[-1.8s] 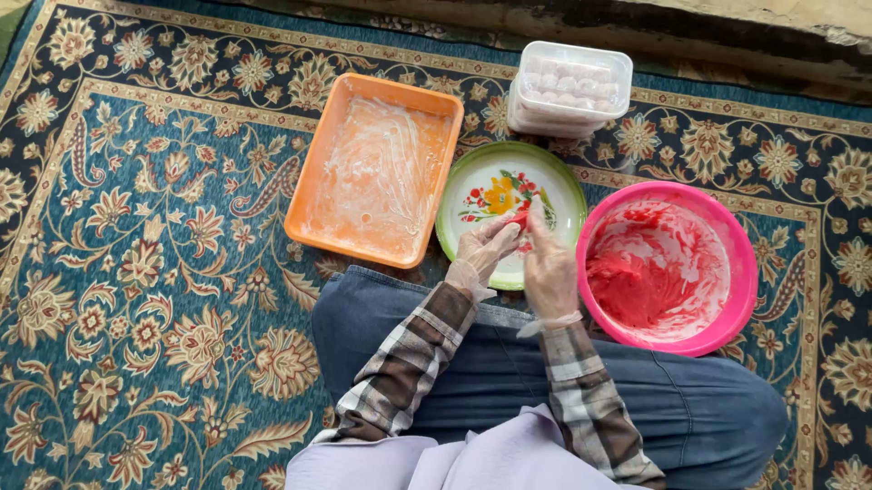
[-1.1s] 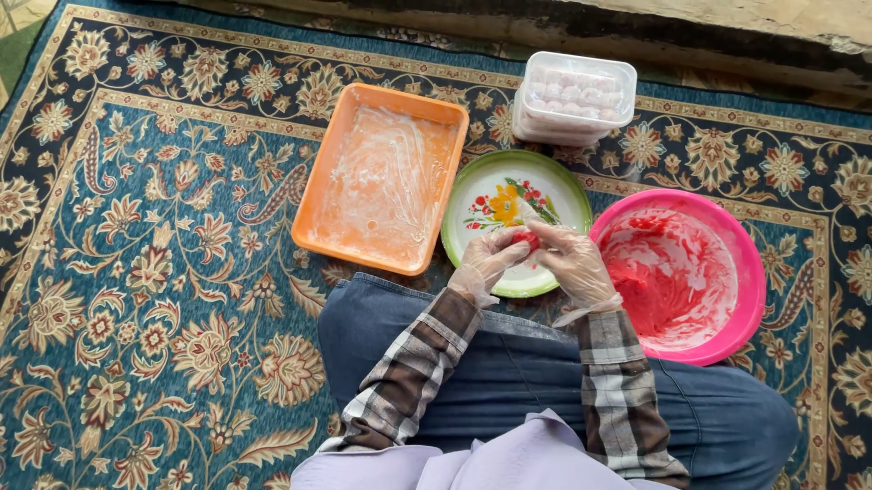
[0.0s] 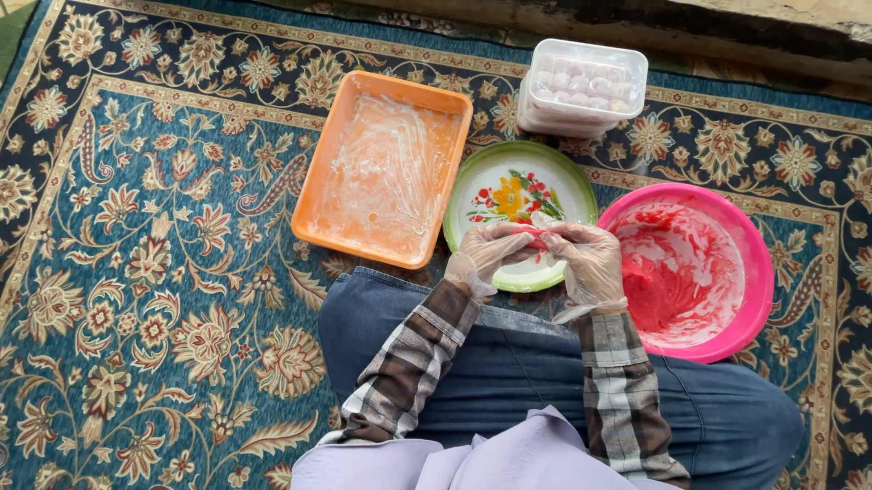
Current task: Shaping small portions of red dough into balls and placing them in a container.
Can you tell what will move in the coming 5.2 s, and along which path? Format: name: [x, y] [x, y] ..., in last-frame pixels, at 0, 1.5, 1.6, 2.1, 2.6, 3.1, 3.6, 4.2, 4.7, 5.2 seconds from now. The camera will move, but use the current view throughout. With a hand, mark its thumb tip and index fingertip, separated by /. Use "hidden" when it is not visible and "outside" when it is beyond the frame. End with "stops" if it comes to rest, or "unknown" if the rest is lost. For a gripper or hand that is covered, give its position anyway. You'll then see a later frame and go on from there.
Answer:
small piece of red dough: [533, 235] [526, 228] [521, 231] [535, 236] [547, 232] [530, 215] [530, 232] [539, 241] [550, 241] [537, 227]
left hand: [534, 237]/[533, 229] [535, 227]/[533, 217] [539, 233]/[534, 219] [534, 233]/[530, 229] [522, 228]/[523, 224] [529, 213]/[537, 212] [533, 229]/[535, 218] [534, 236]/[533, 231] [523, 231]/[523, 228] [533, 226]/[536, 216]
right hand: [542, 236]/[548, 224] [536, 243]/[537, 205] [521, 259]/[523, 211] [539, 240]/[543, 223] [574, 234]/[581, 224] [541, 259]/[532, 221] [517, 260]/[524, 213] [544, 245]/[550, 229] [585, 255]/[594, 236] [544, 251]/[545, 214]

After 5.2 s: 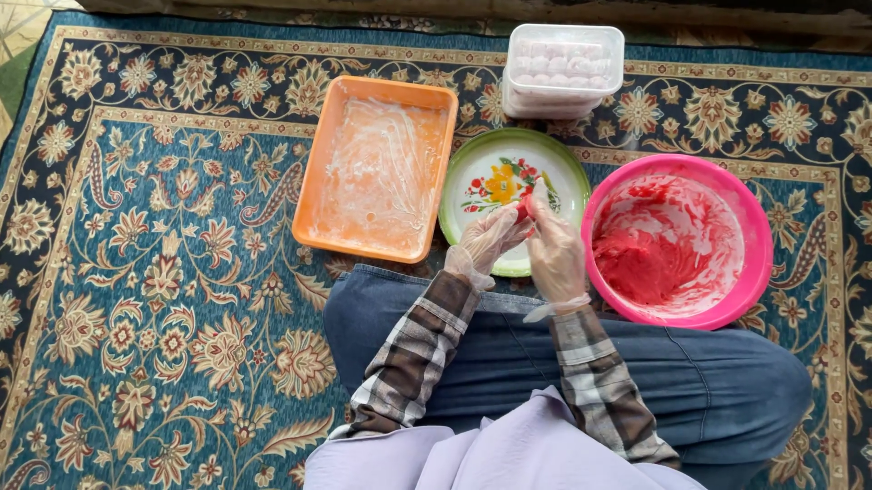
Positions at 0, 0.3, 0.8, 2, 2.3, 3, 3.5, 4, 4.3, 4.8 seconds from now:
small piece of red dough: [523, 210] [504, 211] [512, 226] [533, 221] [508, 207] [511, 223] [523, 227] [534, 223] [536, 214] [506, 208]
left hand: [519, 209]/[523, 200] [512, 209]/[512, 201] [534, 225]/[534, 213] [513, 217]/[516, 211] [520, 211]/[520, 200] [528, 227]/[524, 215] [520, 223]/[522, 221] [514, 218]/[516, 216] [518, 218]/[525, 207] [513, 210]/[515, 200]
right hand: [531, 232]/[529, 196] [524, 249]/[513, 204] [503, 229]/[506, 210] [558, 218]/[567, 208] [516, 240]/[513, 197] [505, 242]/[507, 200] [529, 233]/[537, 216] [562, 229]/[570, 215] [551, 224]/[562, 205] [530, 253]/[528, 200]

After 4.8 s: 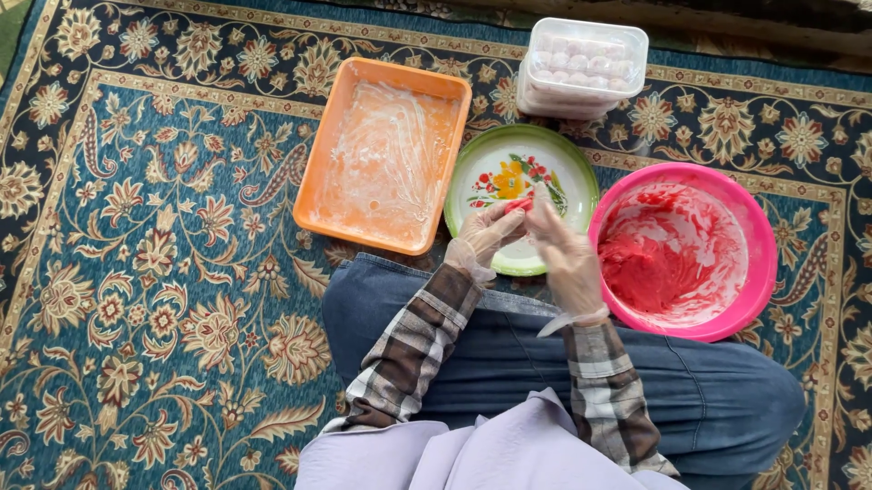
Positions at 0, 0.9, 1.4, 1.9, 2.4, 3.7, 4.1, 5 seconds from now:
small piece of red dough: [520, 206] [537, 229] [545, 229] [533, 214] [513, 208] [528, 217] [527, 228] [546, 237]
left hand: [527, 208]/[529, 198] [537, 224]/[539, 221] [527, 220]/[529, 218] [537, 217]/[537, 206] [523, 208]/[522, 205] [536, 222]/[538, 212] [546, 239]/[543, 227] [539, 232]/[542, 232]
right hand: [542, 254]/[545, 199] [547, 235]/[553, 218] [565, 236]/[577, 221] [547, 247]/[547, 203] [564, 226]/[566, 230] [564, 229]/[561, 211] [527, 241]/[525, 209] [559, 236]/[569, 226]

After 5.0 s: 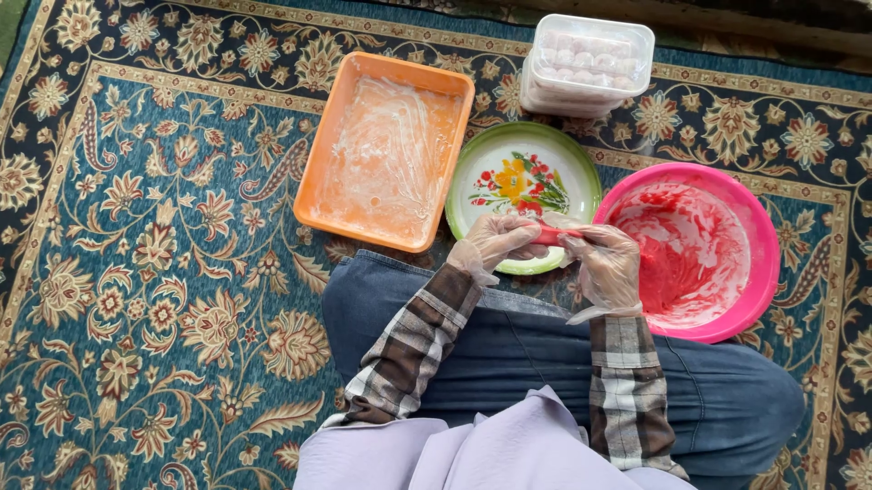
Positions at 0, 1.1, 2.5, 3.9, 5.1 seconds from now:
small piece of red dough: [548, 235] [531, 215] [557, 233] [545, 239] [535, 223]
left hand: [540, 230]/[544, 230] [533, 216]/[537, 206] [536, 228]/[538, 224] [537, 241]/[542, 235] [539, 230]/[542, 220]
right hand: [561, 235]/[571, 225] [557, 233]/[569, 202] [580, 241]/[590, 227] [560, 240]/[568, 228] [566, 242]/[575, 211]

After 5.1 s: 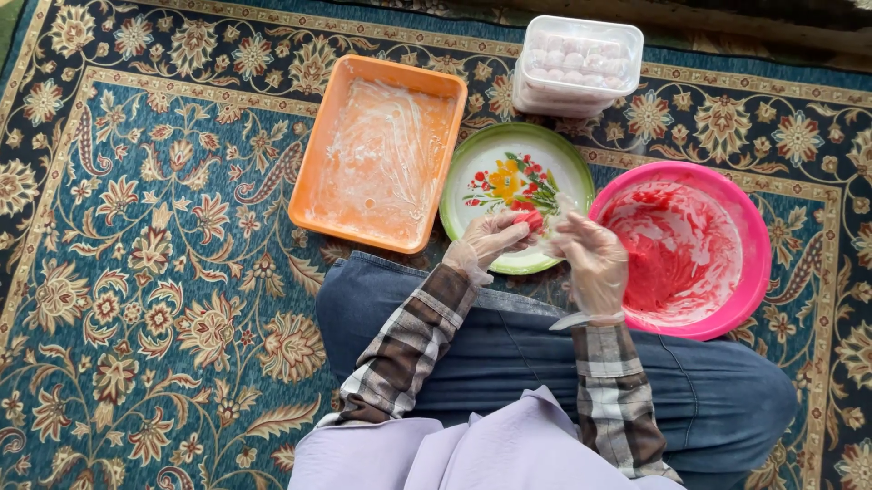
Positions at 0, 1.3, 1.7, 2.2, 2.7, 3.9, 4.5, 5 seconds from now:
small piece of red dough: [529, 220] [545, 229] [521, 216] [525, 233] [535, 236] [528, 219] [530, 233] [546, 233]
left hand: [532, 227]/[535, 218] [534, 229]/[536, 221] [538, 224]/[536, 206] [546, 239]/[547, 231] [539, 239]/[542, 234] [534, 223]/[537, 208] [537, 234]/[539, 227] [531, 225]/[533, 224]
right hand: [558, 239]/[567, 208] [565, 237]/[578, 220] [522, 257]/[539, 199] [515, 248]/[517, 217] [542, 248]/[549, 232] [548, 245]/[571, 202] [528, 240]/[531, 226] [568, 242]/[577, 232]

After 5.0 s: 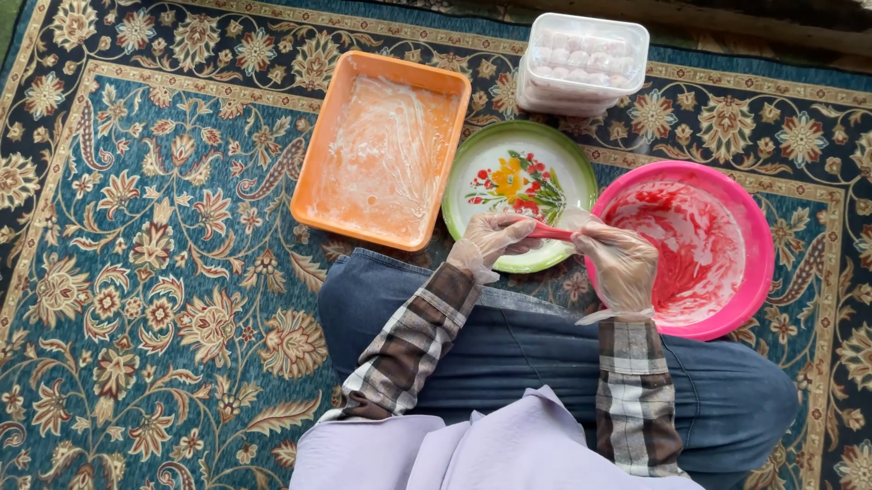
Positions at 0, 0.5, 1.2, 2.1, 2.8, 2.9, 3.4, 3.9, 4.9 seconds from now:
small piece of red dough: [549, 231] [527, 209] [526, 231] [560, 227] [531, 216] [533, 220] [543, 232] [559, 230] [539, 226]
left hand: [534, 223]/[536, 222] [545, 219]/[543, 204] [539, 232]/[542, 220] [529, 218]/[529, 217] [539, 217]/[540, 207] [548, 223]/[545, 211] [551, 236]/[550, 228] [539, 227]/[539, 222] [541, 228]/[550, 216]
right hand: [572, 240]/[581, 230] [525, 245]/[538, 191] [523, 237]/[521, 220] [589, 240]/[599, 225] [557, 231]/[568, 201] [534, 228]/[552, 191] [552, 229]/[563, 219] [587, 231]/[597, 218] [522, 241]/[537, 195]

